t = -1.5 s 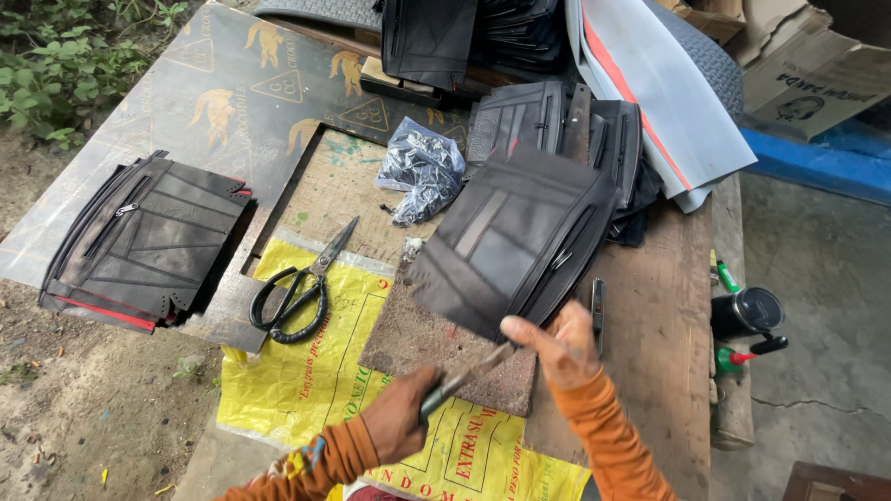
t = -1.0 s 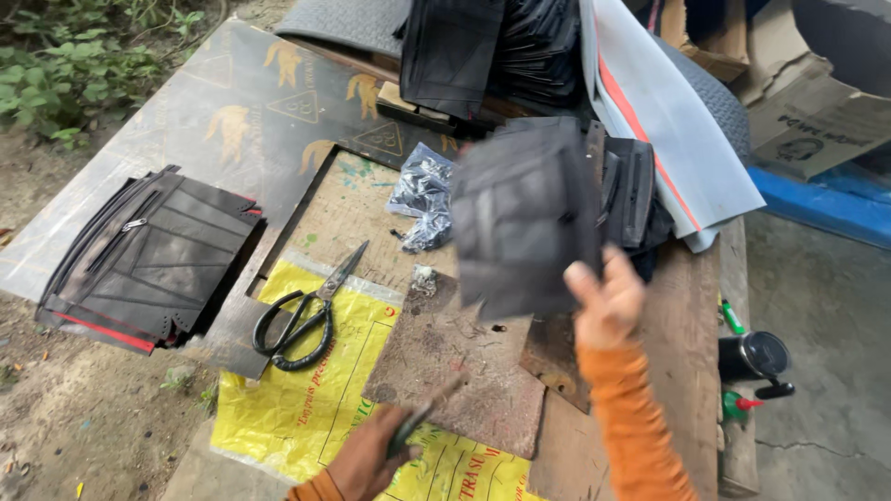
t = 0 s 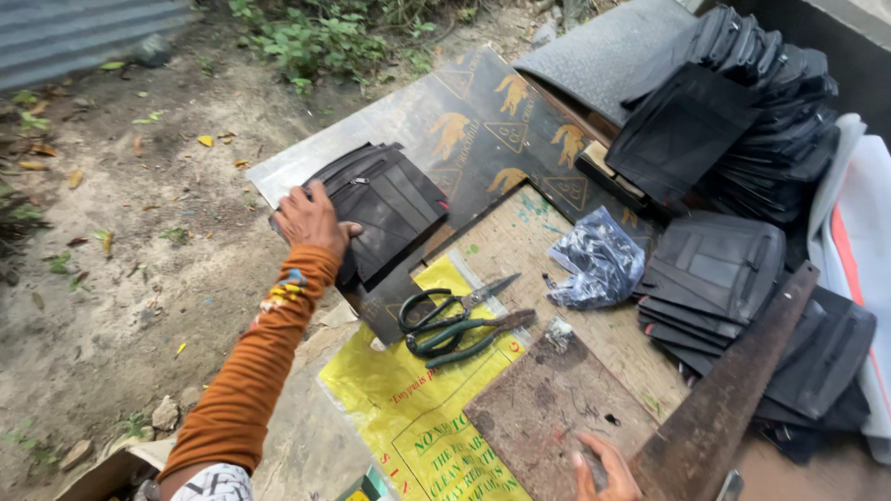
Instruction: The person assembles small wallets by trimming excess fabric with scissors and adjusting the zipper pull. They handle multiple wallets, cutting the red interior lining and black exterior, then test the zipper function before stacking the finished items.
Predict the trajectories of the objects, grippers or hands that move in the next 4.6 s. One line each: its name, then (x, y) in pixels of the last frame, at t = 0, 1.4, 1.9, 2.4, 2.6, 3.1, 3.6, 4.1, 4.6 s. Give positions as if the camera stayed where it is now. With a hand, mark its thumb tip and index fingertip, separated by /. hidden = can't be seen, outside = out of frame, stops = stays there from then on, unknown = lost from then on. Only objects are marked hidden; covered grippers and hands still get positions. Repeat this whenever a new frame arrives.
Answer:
black wallet with red lining: (376, 209) (528, 432) (531, 434) (538, 437) (537, 437) (536, 437) (640, 436) (570, 400) (542, 426)
black-handled scissors: (450, 310) (451, 313) (435, 280) (497, 394) (498, 392) (499, 393) (510, 326) (529, 340) (489, 310)
left hand: (356, 228)/(313, 193) (425, 340)/(429, 317) (421, 295)/(414, 282) (450, 415)/(478, 373) (455, 418)/(486, 375) (463, 415)/(490, 382) (533, 374)/(533, 355) (556, 402)/(543, 361) (509, 366)/(500, 334)
right hand: (580, 453)/(586, 436) (602, 419)/(591, 392) (606, 423)/(595, 388) (612, 434)/(606, 397) (610, 434)/(606, 397) (608, 438)/(605, 398) (709, 472)/(727, 421) (560, 432)/(579, 378) (592, 380)/(599, 351)

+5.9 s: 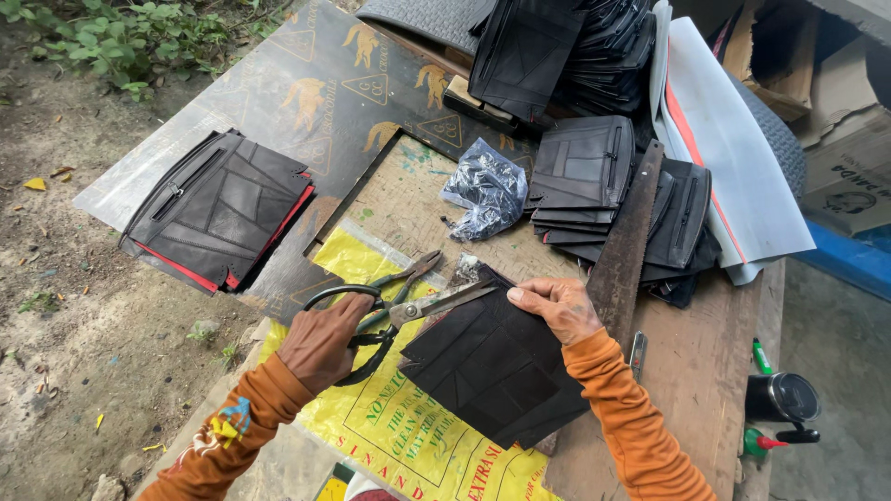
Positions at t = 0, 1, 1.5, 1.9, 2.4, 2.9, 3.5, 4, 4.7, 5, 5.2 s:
black wallet with red lining: (497, 359) (500, 348) (502, 355) (485, 363) (484, 364) (483, 366) stops
black-handled scissors: (387, 317) (418, 280) (416, 285) (394, 301) (416, 317) (414, 307) (414, 307) (416, 309) (432, 336) stops
left hand: (346, 340)/(367, 299) (414, 315)/(408, 294) (412, 319)/(403, 299) (377, 331)/(376, 302) (379, 341)/(398, 300) (379, 331)/(397, 290) (378, 333)/(398, 290) (382, 337)/(402, 295) (413, 369)/(414, 329) stops
right hand: (515, 294)/(510, 296) (511, 296)/(505, 288) (524, 293)/(510, 287) (534, 282)/(526, 276) (528, 284)/(519, 276) (522, 286)/(518, 280) (520, 288)/(515, 280) (518, 288)/(509, 279) (527, 282)/(519, 273) stops

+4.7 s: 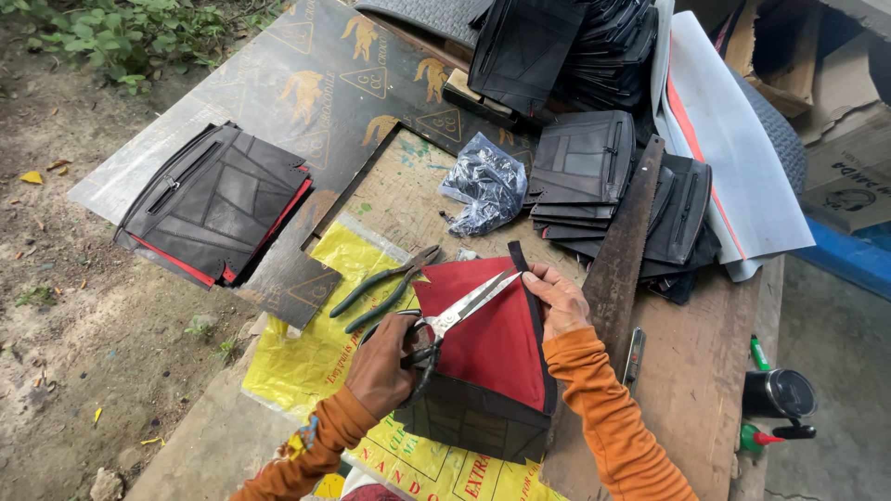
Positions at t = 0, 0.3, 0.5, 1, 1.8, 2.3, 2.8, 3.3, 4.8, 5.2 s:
black wallet with red lining: (483, 359) (480, 361) (480, 362) (479, 363) (481, 361) (480, 362) (482, 367) (490, 354) (495, 295) (493, 290)
black-handled scissors: (434, 328) (434, 322) (433, 323) (435, 324) (436, 322) (399, 306) (392, 315) (389, 311) (409, 223) (351, 234)
left hand: (415, 361)/(416, 322) (413, 358)/(415, 316) (414, 357)/(414, 316) (415, 356)/(416, 311) (406, 356)/(416, 315) (413, 348)/(390, 328) (397, 348)/(381, 337) (399, 344)/(389, 327) (454, 249)/(426, 231) (370, 263)/(360, 232)
right hand: (529, 275)/(521, 266) (530, 279)/(521, 270) (528, 280)/(521, 270) (526, 281)/(519, 271) (523, 283)/(517, 273) (528, 279)/(522, 269) (521, 263)/(523, 262) (507, 325)/(508, 303) (476, 215)/(479, 178) (465, 184)/(472, 183)

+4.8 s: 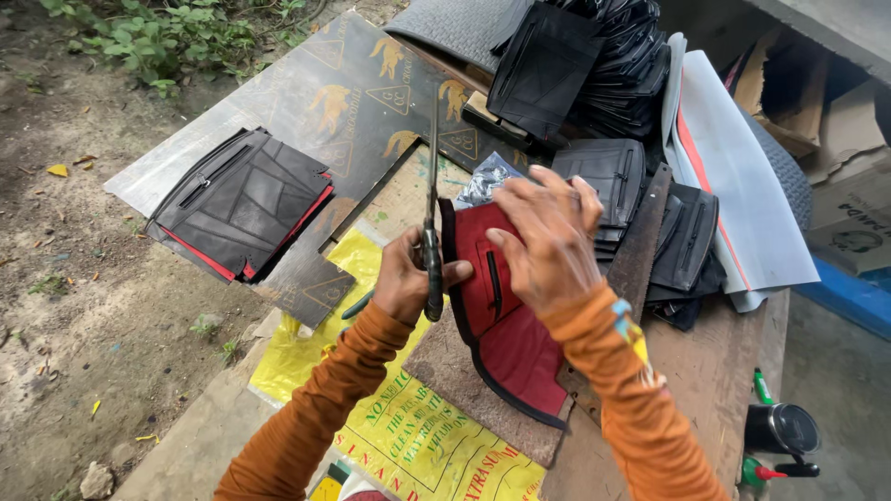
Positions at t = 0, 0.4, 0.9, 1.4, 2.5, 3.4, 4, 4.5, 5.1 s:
black wallet with red lining: (508, 313) (503, 310) (495, 304) (493, 302) (496, 311) (495, 401) (502, 409) (384, 268) (376, 291)
black-handled scissors: (432, 237) (371, 241) (353, 275) (354, 272) (333, 261) (302, 235) stops
small black zipper pull: (458, 230) (458, 230) (458, 230) (458, 230) (458, 230) (458, 230) (458, 230) (458, 230) (476, 223)
left hand: (470, 266)/(444, 247) (386, 272)/(379, 242) (339, 313)/(346, 271) (344, 313)/(350, 267) (351, 276)/(340, 261) (503, 384)/(528, 317) (463, 369)/(464, 343) (314, 289)/(287, 237) (437, 286)/(461, 258)
right hand: (496, 235)/(503, 200) (484, 204)/(490, 204) (469, 203)/(478, 201) (467, 205)/(476, 206) (471, 223)/(477, 216) (532, 442)/(532, 426) (591, 430)/(599, 411) (549, 344)/(549, 333) (461, 235)/(456, 230)

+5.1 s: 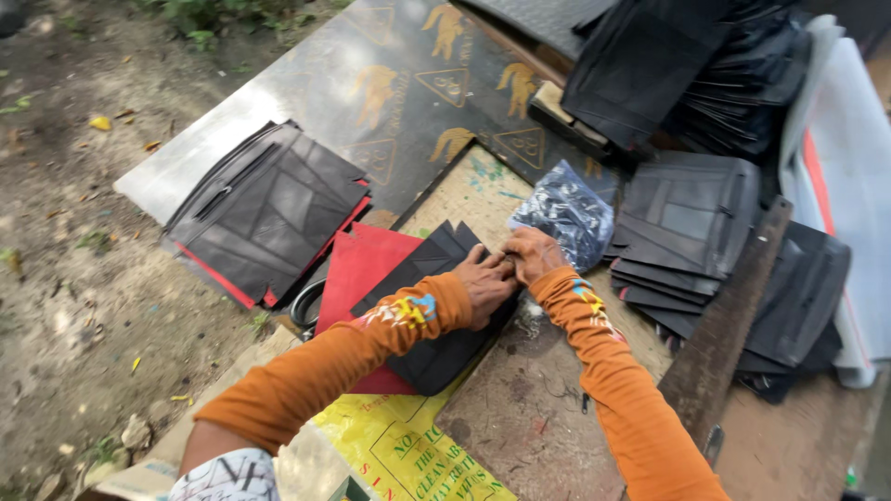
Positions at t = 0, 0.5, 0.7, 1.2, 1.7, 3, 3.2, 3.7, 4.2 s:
black wallet with red lining: (411, 313) (412, 330) (434, 343) (447, 363) (447, 366) (399, 370) (437, 415) (549, 471) (549, 499)
small black zipper pull: (538, 258) (558, 260) (571, 282) (550, 303) (550, 307) hidden hidden (617, 388) (627, 418)
left hand: (479, 315)/(509, 287) (482, 300)/(490, 281) (525, 313)/(517, 302) (538, 309)/(545, 308) (543, 312)/(548, 311) (221, 93)/(223, 116) (433, 231)/(432, 246) (604, 402)/(604, 393) (612, 431)/(613, 420)
right hand: (511, 256)/(506, 250) (580, 257)/(577, 249) (605, 279)/(594, 269) (569, 301)/(559, 289) (559, 308)/(555, 297) (585, 445)/(589, 425) (675, 419)/(680, 381) (631, 402)/(631, 388) (636, 446)/(650, 404)

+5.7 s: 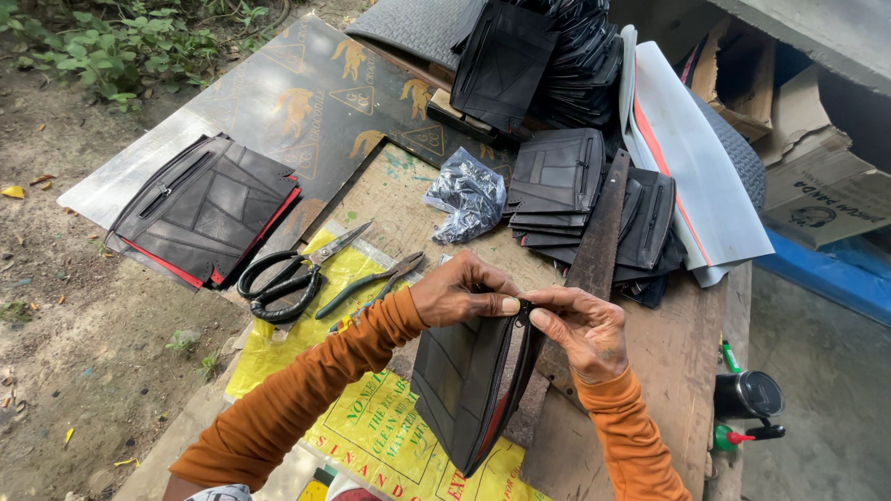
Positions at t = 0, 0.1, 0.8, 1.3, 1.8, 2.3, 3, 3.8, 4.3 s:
black wallet with red lining: (473, 383) (473, 383) (489, 388) (493, 391) (492, 380) (495, 391) (492, 391) (506, 362) (509, 354)
left hand: (515, 311)/(527, 303) (514, 309)/(526, 303) (530, 306)/(532, 307) (532, 300)/(529, 305) (530, 303)/(531, 307) (535, 293)/(532, 299) (533, 297)/(527, 307) (536, 286)/(532, 295) (536, 272)/(536, 277)
right hand: (535, 316)/(534, 296) (536, 316)/(534, 296) (544, 305)/(546, 298) (545, 308)/(548, 299) (548, 310)/(553, 297) (546, 301)/(550, 296) (546, 303)/(554, 304) (543, 313)/(551, 289) (542, 299)/(548, 293)

